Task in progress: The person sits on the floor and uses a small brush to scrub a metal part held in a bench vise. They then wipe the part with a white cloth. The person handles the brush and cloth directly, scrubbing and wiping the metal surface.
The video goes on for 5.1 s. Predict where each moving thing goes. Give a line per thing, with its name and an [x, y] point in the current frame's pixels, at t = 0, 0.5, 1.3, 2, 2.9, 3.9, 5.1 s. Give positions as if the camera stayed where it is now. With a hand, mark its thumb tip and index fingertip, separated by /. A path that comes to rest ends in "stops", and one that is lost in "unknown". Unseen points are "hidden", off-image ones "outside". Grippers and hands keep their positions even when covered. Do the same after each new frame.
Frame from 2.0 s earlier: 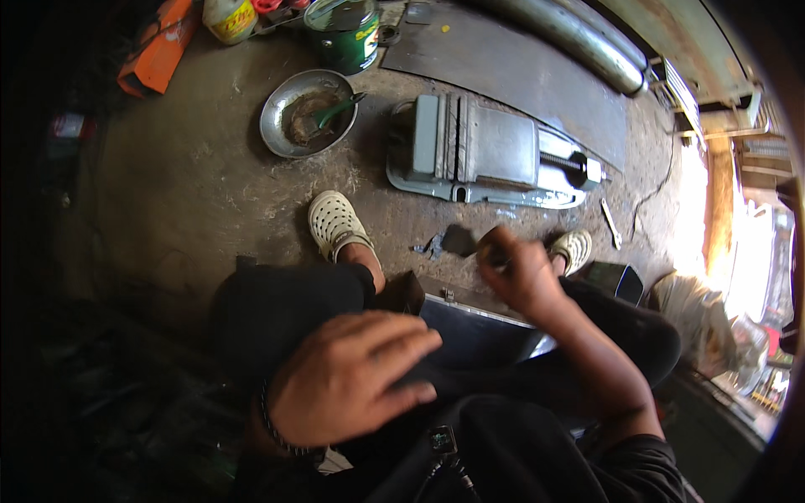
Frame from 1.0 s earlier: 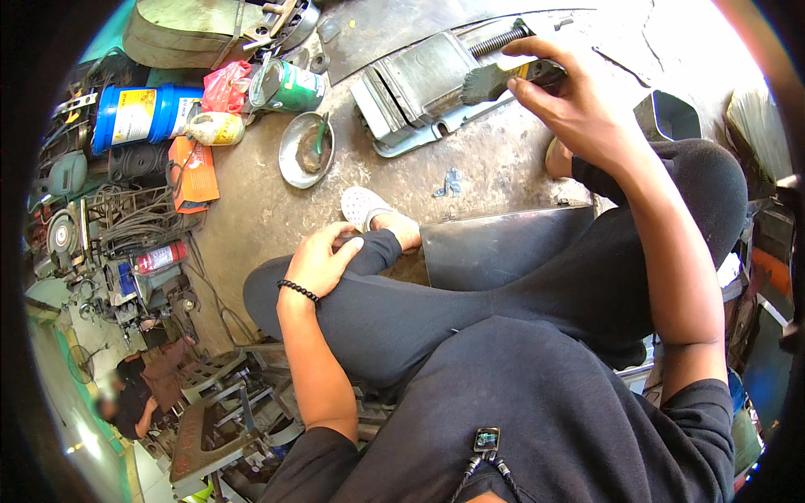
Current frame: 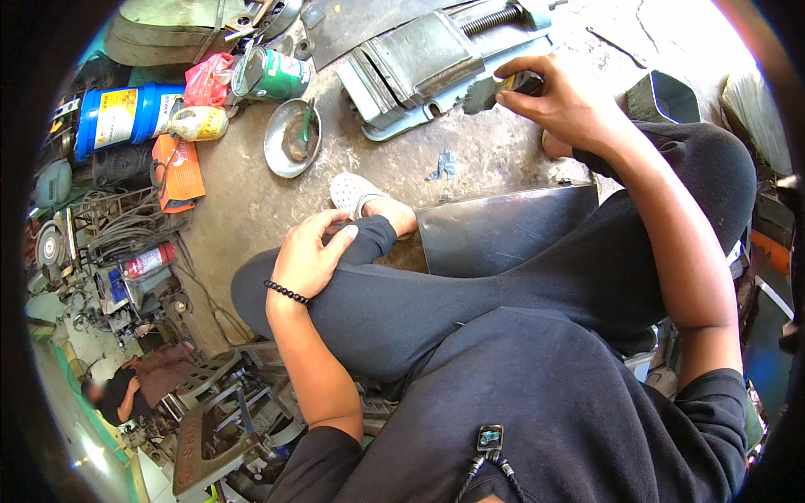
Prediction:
dark paintbrush with yellow label: [498, 88] [472, 128] [426, 151] [426, 110] [465, 102] outside [544, 30]
left hand: [352, 232]/[344, 215] [356, 235]/[349, 215] [355, 249]/[349, 232] [364, 233]/[359, 220] [360, 239]/[356, 229] [348, 211]/[352, 201] [405, 254]/[393, 218]
right hand: [500, 94]/[502, 73] [475, 127]/[471, 117] [429, 156]/[425, 146] [440, 90]/[438, 97] [471, 103]/[473, 98] outside [567, 34]/[556, 22]

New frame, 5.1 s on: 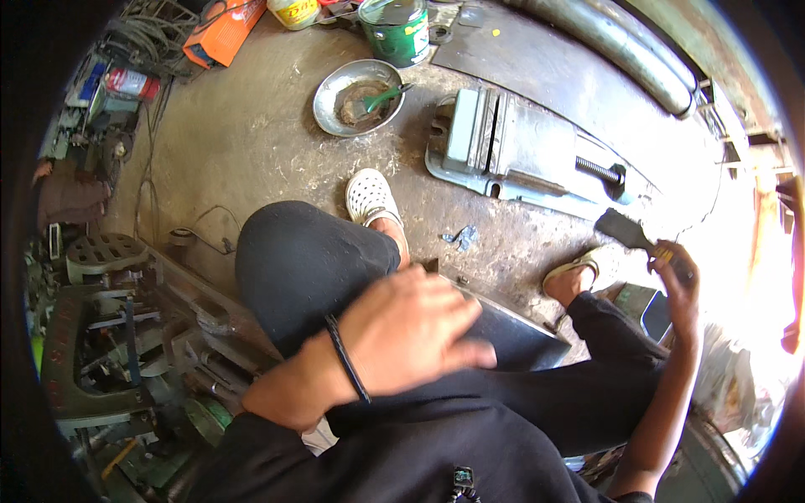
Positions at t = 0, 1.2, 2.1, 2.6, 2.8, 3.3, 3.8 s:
dark paintbrush with yellow label: [644, 243] [480, 71] [452, 198] [490, 73] [545, 124] [694, 198] [745, 334]
left hand: [482, 358]/[472, 308] [469, 349]/[499, 331] [459, 357]/[493, 335] [448, 402]/[484, 360] [449, 391]/[469, 335] [440, 343]/[440, 303] [420, 323]/[420, 284]
right hand: [655, 261]/[655, 245] [482, 74]/[487, 66] [457, 204]/[459, 190] [499, 80]/[505, 70] [555, 125]/[561, 114] [734, 245]/[712, 224] [741, 371]/[742, 352]

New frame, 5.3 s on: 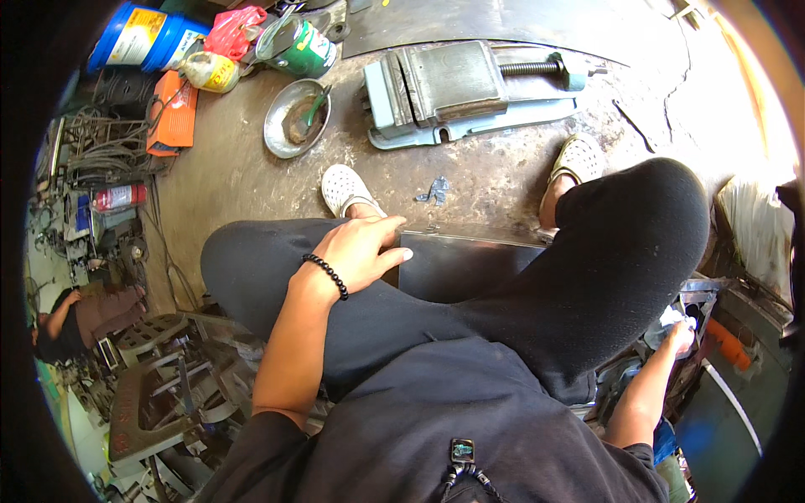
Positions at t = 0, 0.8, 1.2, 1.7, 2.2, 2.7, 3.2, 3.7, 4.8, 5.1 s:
white cloth rag: [667, 327] [463, 169] [428, 194] [421, 189] [432, 200] [414, 178] [408, 167] [406, 166] [386, 176] [391, 187]
left hand: [403, 256]/[396, 222] [444, 152]/[455, 151] [411, 164]/[404, 155] [414, 160]/[417, 157] [424, 164]/[427, 166] [413, 144]/[418, 155] [407, 140]/[413, 149] [401, 142]/[405, 149] [386, 150]/[391, 155] [384, 162]/[384, 161]
right hand: [692, 317]/[686, 332] [464, 136]/[463, 134] [427, 167]/[428, 165] [426, 153]/[419, 153] [430, 160]/[429, 164] [419, 145]/[425, 145] [422, 135]/[420, 137] [414, 136]/[415, 137] [404, 144]/[401, 141] [396, 157]/[393, 155]

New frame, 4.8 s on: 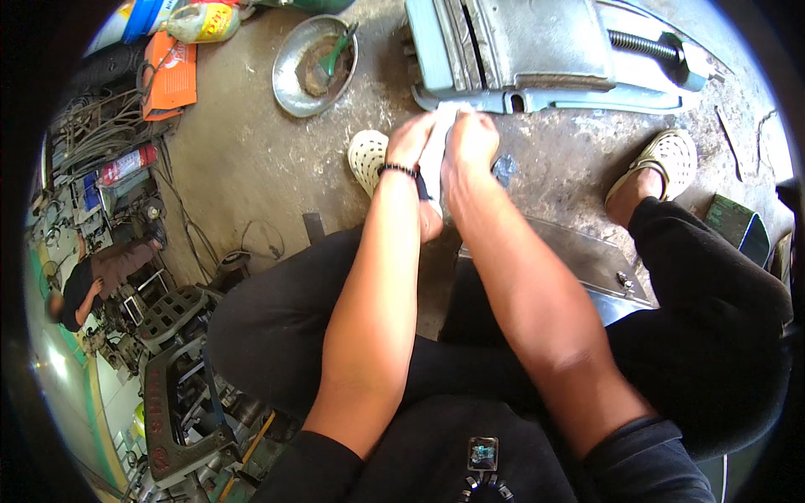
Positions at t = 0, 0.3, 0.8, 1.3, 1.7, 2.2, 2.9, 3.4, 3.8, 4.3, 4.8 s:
white cloth rag: [435, 148] [442, 165] [451, 180] [463, 173] [451, 155] [448, 135] [437, 133] [422, 132] [394, 114] [483, 87] [481, 80]
left hand: [436, 112]/[442, 116] [433, 131]/[432, 127] [427, 134]/[432, 125] [452, 150]/[443, 137] [462, 127]/[456, 120] [457, 111]/[447, 108] [444, 110]/[439, 109] [432, 104]/[431, 105] [399, 96]/[408, 97] [480, 105]/[504, 104] [487, 105]/[504, 110]
right hand: [462, 110]/[458, 105] [451, 127]/[447, 124] [468, 142]/[455, 146] [479, 136]/[473, 130] [468, 114]/[465, 110] [473, 101]/[468, 99] [459, 104]/[456, 96] [446, 100]/[445, 92] [422, 92]/[423, 69] [486, 90]/[485, 67] [488, 83]/[480, 67]

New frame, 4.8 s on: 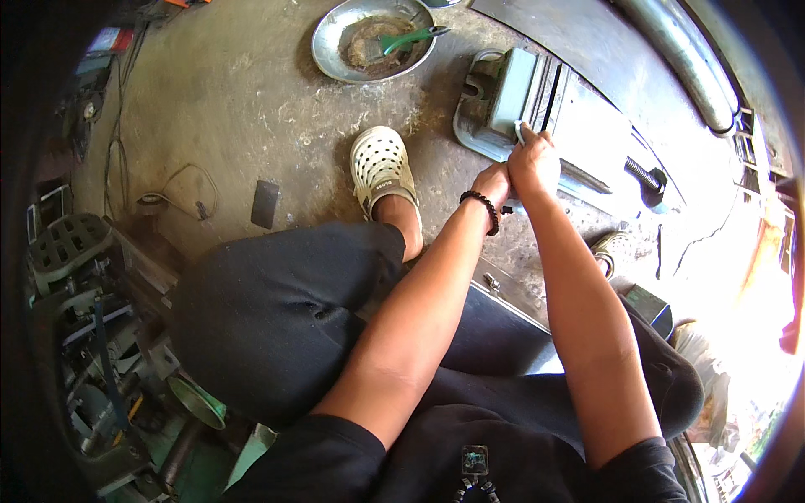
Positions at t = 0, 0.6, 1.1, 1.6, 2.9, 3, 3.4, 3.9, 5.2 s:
white cloth rag: [517, 141] [514, 207] [501, 211] [527, 206] [519, 79] [506, 53] outside [610, 53] [658, 81]
long flat metal blade: outside outside outside outside outside outside outside hidden [715, 212]
left hand: [511, 163]/[520, 172] [499, 207]/[495, 207] [495, 180]/[489, 194] [543, 176]/[530, 166] [465, 148]/[444, 100] [471, 105]/[432, 76] [362, 8]/outside unknown
right hand: [523, 147]/[520, 130] [514, 201]/[517, 183] [520, 167]/[509, 173] [550, 160]/[538, 147] outside outside outside unknown

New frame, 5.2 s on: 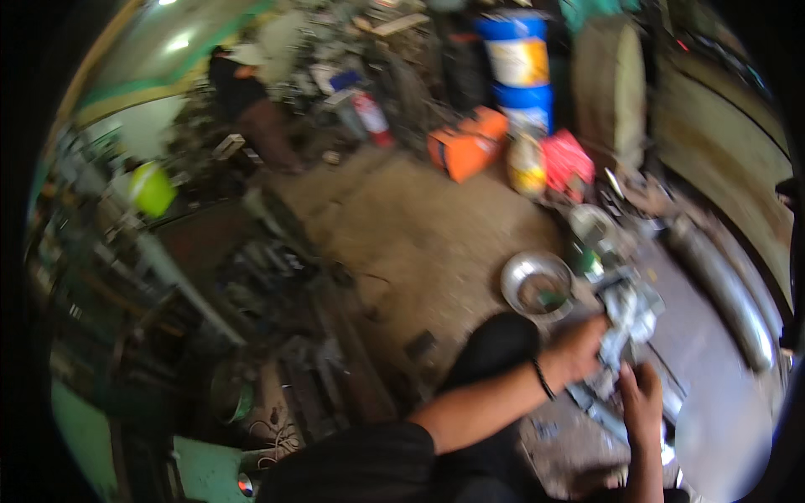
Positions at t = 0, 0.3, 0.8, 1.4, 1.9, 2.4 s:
white cloth rag: [628, 319] [632, 322] [625, 315] [614, 296] [576, 296] [591, 315]
long flat metal blade: [628, 356] [628, 349] [620, 339] [621, 350] [639, 357] [604, 344]
left hand: [618, 312]/[633, 314] [628, 324]/[640, 333] [623, 309]/[636, 318] [615, 282]/[629, 281] [570, 274]/[594, 282] [565, 282]/[611, 295]
right hand: [621, 356]/[622, 363] [626, 348]/[616, 372] [608, 347]/[611, 352] [617, 376]/[605, 406] [628, 415]/[619, 426] [612, 404]/[623, 368]

